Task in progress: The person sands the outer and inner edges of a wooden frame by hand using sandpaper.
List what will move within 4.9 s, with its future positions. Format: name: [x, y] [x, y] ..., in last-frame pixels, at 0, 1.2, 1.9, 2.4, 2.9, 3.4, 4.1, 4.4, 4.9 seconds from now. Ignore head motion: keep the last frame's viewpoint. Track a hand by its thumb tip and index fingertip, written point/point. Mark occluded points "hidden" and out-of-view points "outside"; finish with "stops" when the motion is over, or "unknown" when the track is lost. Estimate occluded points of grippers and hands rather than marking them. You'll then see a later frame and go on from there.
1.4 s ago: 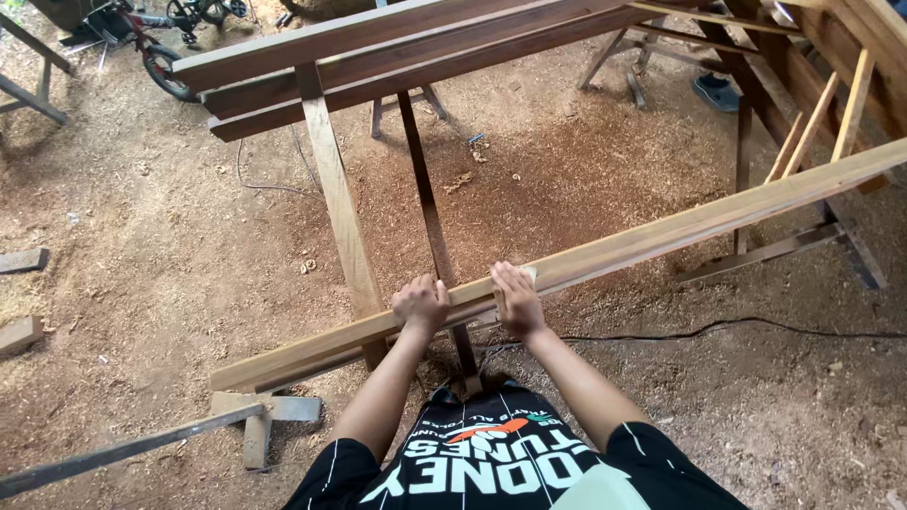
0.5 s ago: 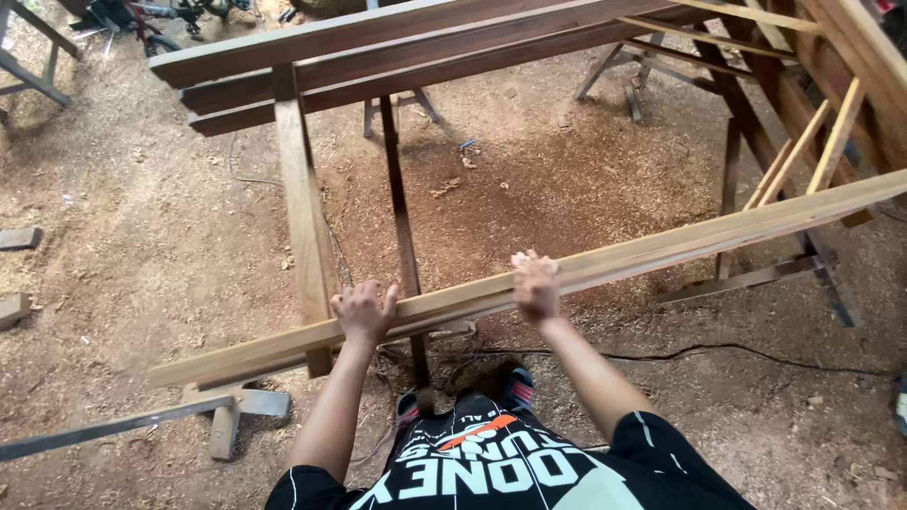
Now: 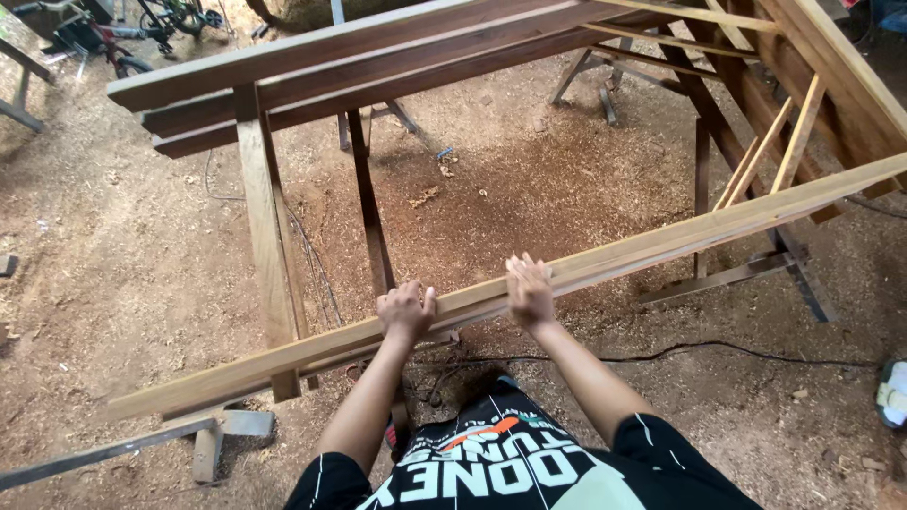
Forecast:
folded piece of sandpaper: [541, 269] [562, 252] [542, 255] [558, 234] [566, 238] [587, 235] [587, 233] [638, 233] [637, 235]
left hand: [430, 290]/[418, 294] [418, 286]/[409, 289] [414, 285]/[409, 297] [418, 283]/[418, 282] [475, 271]/[476, 267] [494, 269]/[495, 264] [520, 274]/[518, 259] [521, 271]/[516, 260] [517, 267]/[512, 259]
right hand: [509, 271]/[503, 271] [533, 246]/[530, 260] [514, 255]/[514, 263] [528, 226]/[527, 240] [542, 225]/[537, 239] [556, 228]/[553, 240] [561, 227]/[559, 248] [613, 232]/[603, 248] [619, 236]/[608, 249]

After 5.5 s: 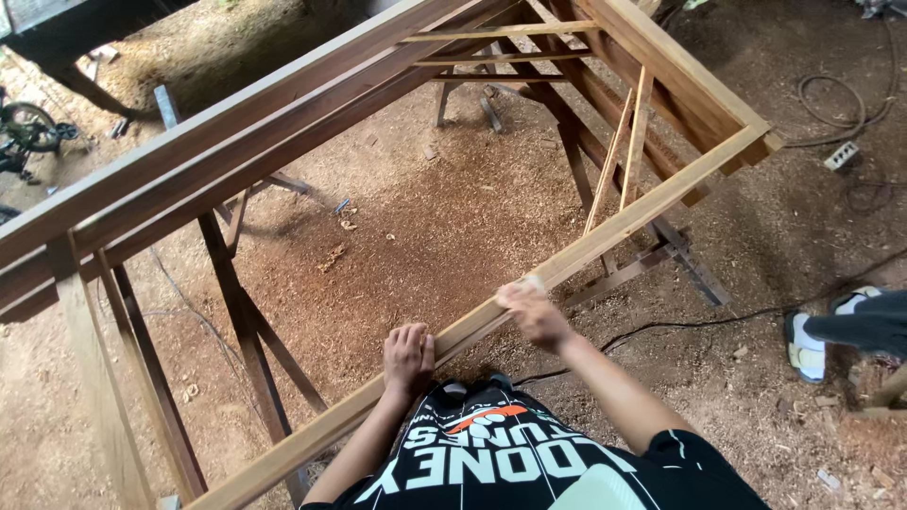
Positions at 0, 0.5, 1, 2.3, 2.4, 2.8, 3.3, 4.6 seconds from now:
folded piece of sandpaper: [530, 283] [511, 283] [536, 260] [555, 260] [577, 244] [560, 249] stops
left hand: [428, 337]/[423, 328] [440, 349]/[437, 332] [446, 364]/[447, 336] [512, 316]/[497, 284] [511, 316]/[497, 284] [513, 317]/[499, 284] [518, 314]/[500, 278] [509, 287]/[501, 283]
right hand: [510, 295]/[502, 302] [494, 292]/[494, 297] [505, 260]/[508, 270] [548, 274]/[543, 282] [561, 255]/[554, 259] [548, 250]/[544, 264] [549, 250]/[543, 257] [546, 253]/[546, 268]

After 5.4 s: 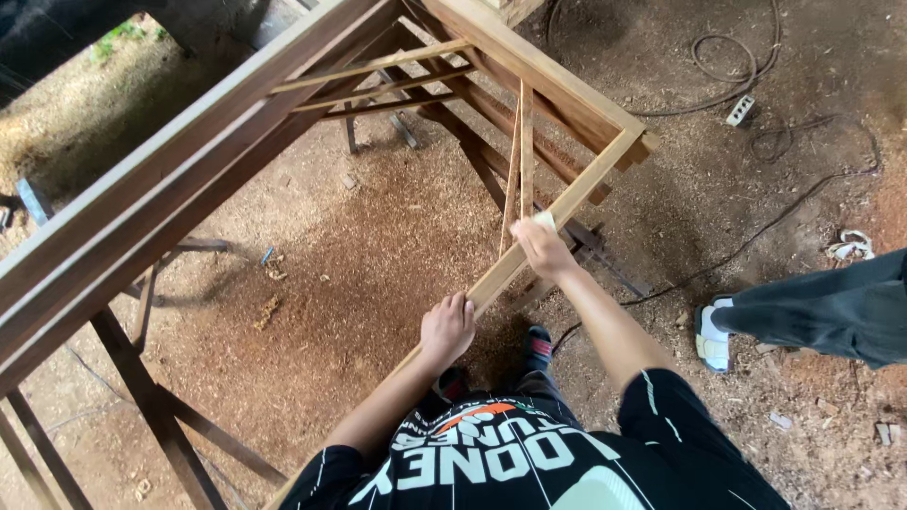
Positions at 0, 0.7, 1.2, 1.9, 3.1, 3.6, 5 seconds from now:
folded piece of sandpaper: [540, 222] [567, 187] [575, 174] [585, 161] [552, 151] [561, 139] [649, 155]
left hand: [470, 302]/[465, 299] [495, 281]/[479, 267] [508, 248]/[492, 235] [507, 249]/[488, 238] [495, 252]/[480, 246] [493, 253]/[479, 246] [590, 191]/[576, 200]
right hand: [516, 233]/[521, 247] [542, 192]/[540, 203] [556, 193]/[548, 196] [569, 168]/[565, 179] [534, 158]/[525, 165] [551, 148]/[541, 155] [641, 168]/[628, 166]

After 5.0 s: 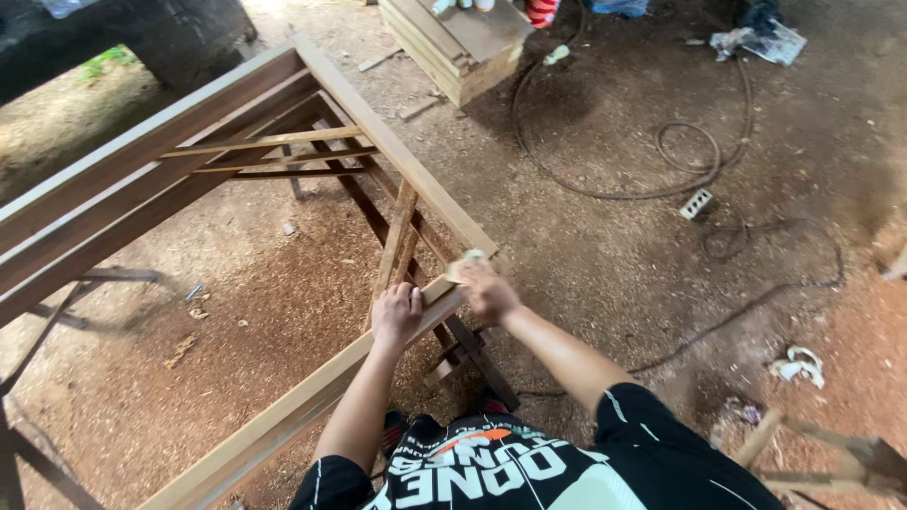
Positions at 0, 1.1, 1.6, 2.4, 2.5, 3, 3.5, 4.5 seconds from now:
folded piece of sandpaper: [469, 262] [512, 238] [499, 221] [545, 258] [543, 233] [507, 239] [518, 247] [512, 284]
left hand: [418, 289]/[411, 294] [419, 276]/[409, 291] [440, 288]/[427, 296] [481, 286]/[452, 281] [480, 285]/[451, 282] [483, 282]/[455, 278] [477, 281]/[457, 281] [479, 290]/[470, 295]
right hand: [458, 275]/[450, 270] [495, 246]/[496, 243] [487, 226]/[487, 226] [550, 254]/[537, 256] [549, 236]/[540, 243] [518, 242]/[507, 242] [530, 251]/[519, 249] [525, 280]/[509, 283]

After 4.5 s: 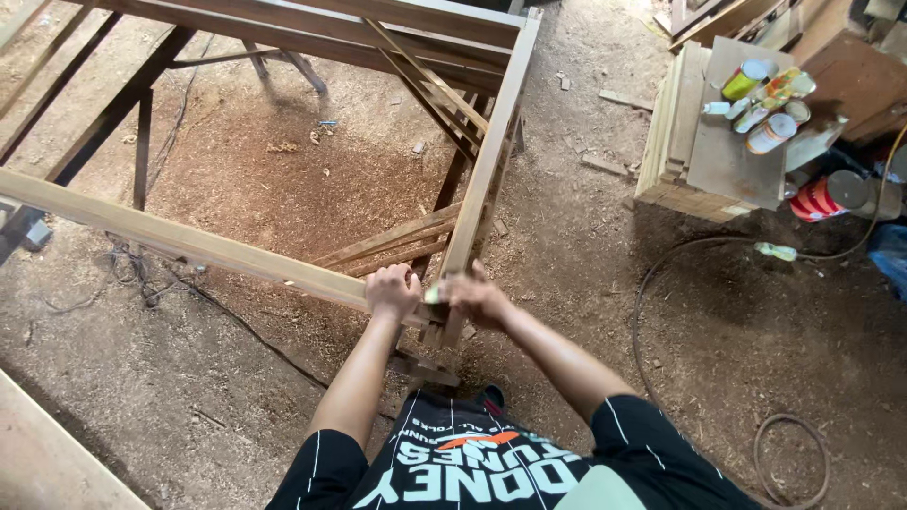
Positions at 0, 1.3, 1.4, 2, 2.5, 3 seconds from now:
folded piece of sandpaper: [439, 293] [440, 239] [440, 247] [449, 237] [448, 216] [444, 220]
left hand: [412, 276]/[406, 274] [407, 289]/[402, 298] [408, 291]/[402, 302] [412, 288]/[407, 296] [407, 296]/[401, 301] [403, 308]/[394, 304]
right hand: [450, 299]/[441, 291] [445, 255]/[438, 245] [444, 262]/[439, 249] [453, 248]/[447, 243] [448, 234]/[443, 226] [445, 233]/[437, 233]

